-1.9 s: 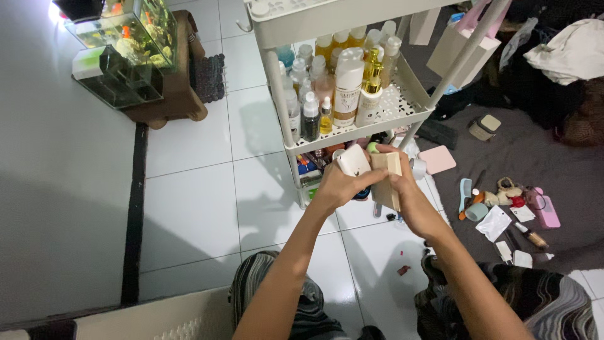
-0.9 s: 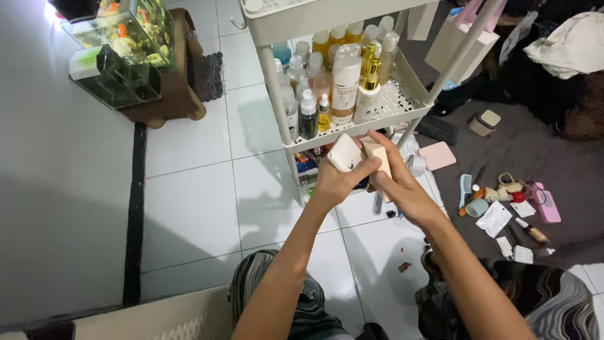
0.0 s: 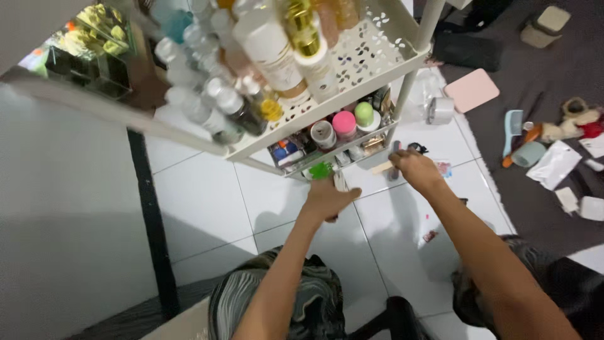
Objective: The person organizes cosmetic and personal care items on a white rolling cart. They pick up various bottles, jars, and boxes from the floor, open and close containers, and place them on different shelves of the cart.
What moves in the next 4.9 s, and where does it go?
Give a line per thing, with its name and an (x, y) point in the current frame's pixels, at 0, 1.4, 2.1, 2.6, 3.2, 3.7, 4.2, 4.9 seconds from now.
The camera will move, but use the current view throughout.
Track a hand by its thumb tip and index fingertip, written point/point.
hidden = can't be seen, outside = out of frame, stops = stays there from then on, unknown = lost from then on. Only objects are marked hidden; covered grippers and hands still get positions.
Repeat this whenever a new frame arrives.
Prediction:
flat beige box: (382, 167) (389, 162) (398, 120) (397, 123) (387, 125) (384, 130) (375, 140) (367, 153)
white square compact: (340, 182) (356, 198) (375, 171) (370, 158) (375, 161) (374, 172) stops
left hand: (360, 190)/(335, 181) (357, 204)/(353, 187) (376, 179)/(367, 160) (372, 168)/(363, 145) (378, 169)/(367, 147) (376, 180)/(365, 152) (372, 180)/(365, 156) (370, 173)/(364, 152)
right hand: (397, 165)/(390, 157) (399, 159)/(394, 147) (410, 120)/(405, 109) (410, 122)/(405, 112) (396, 127)/(391, 116) (385, 133)/(383, 122) (374, 138)/(378, 130) (369, 135)/(385, 134)

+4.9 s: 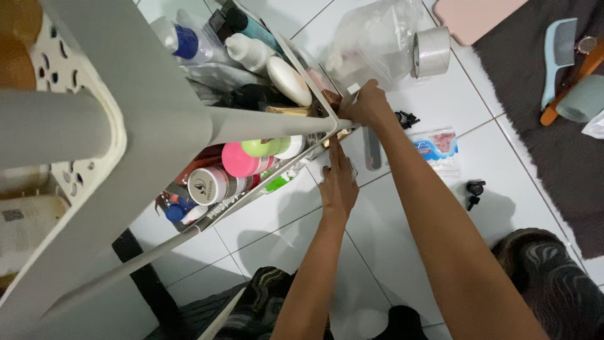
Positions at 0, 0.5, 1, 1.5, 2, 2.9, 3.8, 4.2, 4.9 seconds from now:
white square compact: (354, 172) (354, 171) (355, 165) (340, 172) (381, 181) hidden hidden hidden hidden
left hand: (349, 168)/(334, 140) (345, 166)/(336, 145) (354, 179)/(342, 147) (350, 175)/(337, 156) (375, 167)/(379, 176) unknown
right hand: (340, 108)/(367, 96) (339, 106)/(351, 107) (345, 104)/(344, 105) (360, 101)/(358, 96) (400, 141)/(400, 131) unknown

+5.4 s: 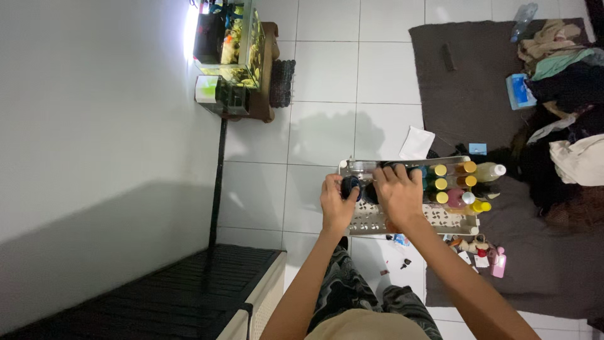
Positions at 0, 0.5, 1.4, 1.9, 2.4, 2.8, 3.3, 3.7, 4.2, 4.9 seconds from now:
dark blue round jar: (350, 188) (351, 188) (354, 177) (358, 185) (368, 187) (370, 193) (370, 193) (370, 193) (370, 193) hidden
left hand: (356, 188)/(340, 177) (356, 188)/(340, 178) (364, 185)/(350, 166) (357, 190)/(343, 180) (362, 188)/(349, 181) (350, 191)/(343, 183) (399, 218)/(401, 205) (537, 311)/(549, 307) (453, 297)/(455, 293) (399, 247)/(401, 246)
right hand: (377, 185)/(378, 178) (382, 207)/(385, 207) (383, 204)/(387, 202) (387, 206)/(388, 196) (397, 199)/(395, 192) (390, 215)/(388, 201) (432, 270)/(424, 241) (592, 338)/(598, 312) (567, 334)/(565, 309) (455, 246)/(454, 236)

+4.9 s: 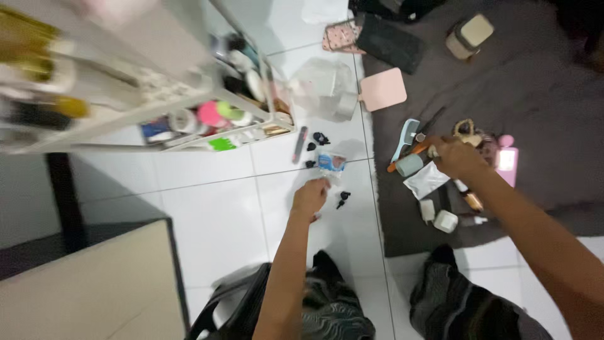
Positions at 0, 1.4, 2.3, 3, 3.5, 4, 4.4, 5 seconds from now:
grey-green plastic cap: (409, 165) (328, 188) (220, 183) (269, 172) (58, 179) (29, 119) (16, 120) (57, 141)
left hand: (325, 188)/(329, 185) (321, 161)/(330, 164) (294, 133)/(298, 124) (227, 170)/(235, 166) (158, 191)/(109, 178) (181, 186)/(126, 177) (183, 188)/(128, 180) (180, 189)/(122, 184)
right hand: (438, 159)/(434, 140) (335, 204)/(325, 193) (244, 164)/(210, 162) (289, 162)/(261, 137) (65, 157)/(77, 142) (35, 94)/(62, 77) outside/(31, 73) (48, 130)/(20, 103)

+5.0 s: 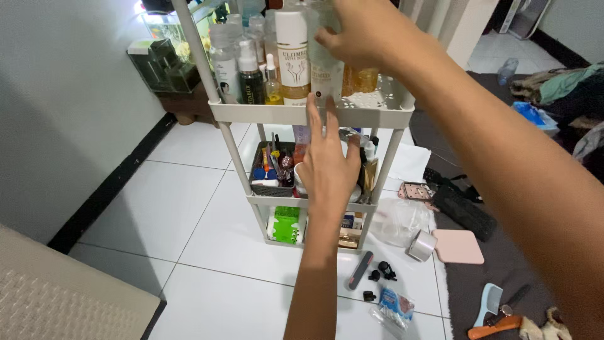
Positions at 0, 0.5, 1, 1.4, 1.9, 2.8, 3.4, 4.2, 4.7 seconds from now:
grey-green plastic cap: (324, 38) (337, 50) hidden hidden hidden hidden hidden hidden hidden
short black USB cable: hidden hidden hidden (577, 335) (553, 306) (547, 276) (551, 277) (542, 261) (546, 260)
dusty pink hair claw: hidden hidden hidden outside (523, 326) (463, 304) (506, 304) (512, 318) (509, 315)
tan ring-shaped hair clip: (562, 318) (562, 318) (562, 318) (562, 318) (502, 288) (494, 291) stops
cream scalloped hair clip: hidden hidden hidden (553, 334) (541, 295) (535, 311) stops
left hand: (354, 138)/(326, 96) (389, 142)/(381, 126) (460, 246)/(461, 239) (483, 296)/(484, 294) (565, 314)/(554, 303) (488, 294)/(480, 288) (528, 263)/(534, 267) (521, 246)/(516, 233) (547, 243)/(522, 217)
right hand: (320, 34)/(327, 10) (381, 78)/(388, 43) (537, 259)/(533, 236) (572, 337)/(579, 332) (569, 313)/(560, 310) (583, 258)/(577, 249) (586, 266)/(574, 256) (568, 278)/(558, 263) (561, 284)/(555, 278)

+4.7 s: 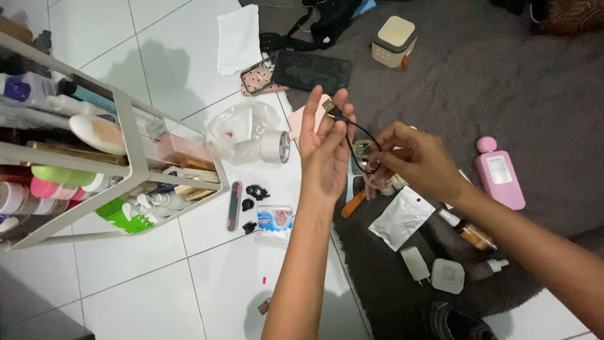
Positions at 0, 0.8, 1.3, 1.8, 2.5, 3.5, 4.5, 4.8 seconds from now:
short black USB cable: (357, 137) (310, 205) (334, 190) (325, 167) (308, 175) (222, 153) (220, 168) (220, 166)
dusty pink hair claw: (376, 181) (378, 188) (384, 194) hidden hidden (380, 179) stops
left hand: (343, 123)/(321, 91) (345, 159)/(355, 144) (321, 182)/(341, 194) (311, 172)/(324, 174) (313, 175)/(329, 170) (216, 196)/(222, 192) (223, 202)/(225, 203) (225, 203)/(225, 205)
right hand: (379, 155)/(375, 150) (351, 172)/(350, 183) (335, 172)/(335, 164) (335, 177)/(326, 164) (317, 198)/(313, 180) (222, 161)/(228, 152) (221, 169)/(216, 162) (221, 170)/(220, 165)

